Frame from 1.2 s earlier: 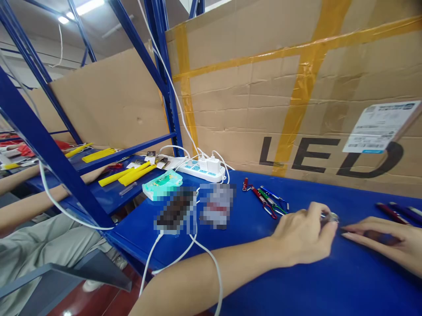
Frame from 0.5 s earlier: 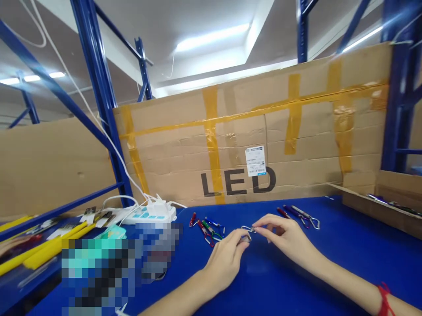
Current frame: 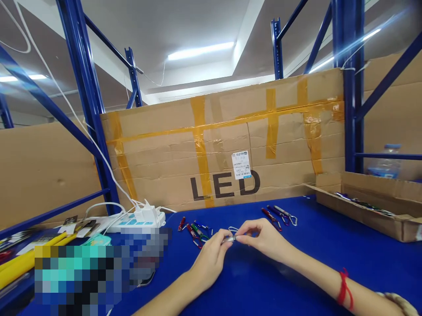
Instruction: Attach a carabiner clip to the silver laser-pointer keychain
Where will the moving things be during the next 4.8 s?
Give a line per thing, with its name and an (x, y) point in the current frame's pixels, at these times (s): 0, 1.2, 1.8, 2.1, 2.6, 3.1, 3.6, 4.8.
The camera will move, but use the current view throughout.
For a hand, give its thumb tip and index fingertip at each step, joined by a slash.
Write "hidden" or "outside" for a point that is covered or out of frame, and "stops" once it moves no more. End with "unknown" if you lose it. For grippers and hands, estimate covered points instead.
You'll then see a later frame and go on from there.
silver laser-pointer keychain: (229, 239) (227, 239) (229, 246) (229, 247) (232, 254) (230, 251) (230, 249) (229, 245)
left hand: (229, 240)/(233, 240) (229, 241)/(234, 239) (231, 248)/(234, 250) (231, 250)/(233, 251) (233, 257)/(232, 259) (232, 254)/(229, 257) (233, 254)/(237, 253) (232, 248)/(235, 245)
right hand: (235, 238)/(235, 239) (235, 239)/(234, 233) (236, 245)/(237, 244) (236, 245)/(236, 245) (237, 252)/(239, 252) (238, 248)/(239, 251) (237, 248)/(241, 251) (232, 243)/(240, 252)

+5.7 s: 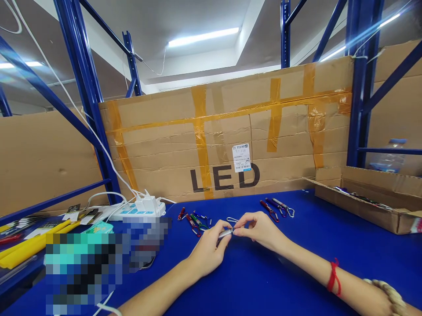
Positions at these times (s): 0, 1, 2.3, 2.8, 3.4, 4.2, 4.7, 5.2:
left hand: (230, 234)/(233, 231) (231, 235)/(233, 234) (230, 241)/(233, 243) (231, 240)/(235, 241) (229, 239)/(234, 233) (227, 234)/(230, 238) (230, 239)/(236, 240) (231, 238)/(235, 243)
right hand: (231, 231)/(235, 230) (232, 232)/(235, 233) (231, 236)/(238, 244) (229, 234)/(240, 246) (230, 231)/(238, 241) (232, 231)/(232, 231) (233, 238)/(236, 240) (231, 239)/(234, 242)

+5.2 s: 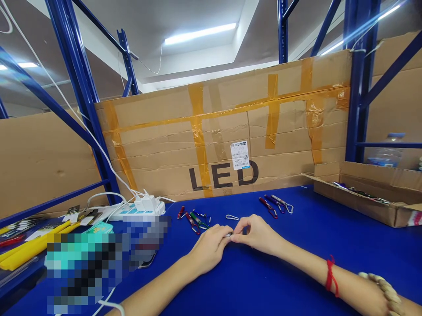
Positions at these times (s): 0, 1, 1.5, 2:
silver laser-pointer keychain: (228, 235) (228, 237) (227, 233) (222, 225)
left hand: (230, 235)/(234, 240) (231, 240)/(235, 233) (231, 236)/(236, 232) (224, 227)/(229, 227)
right hand: (230, 237)/(233, 239) (232, 234)/(233, 235) (230, 231)/(231, 236) (228, 220)/(231, 225)

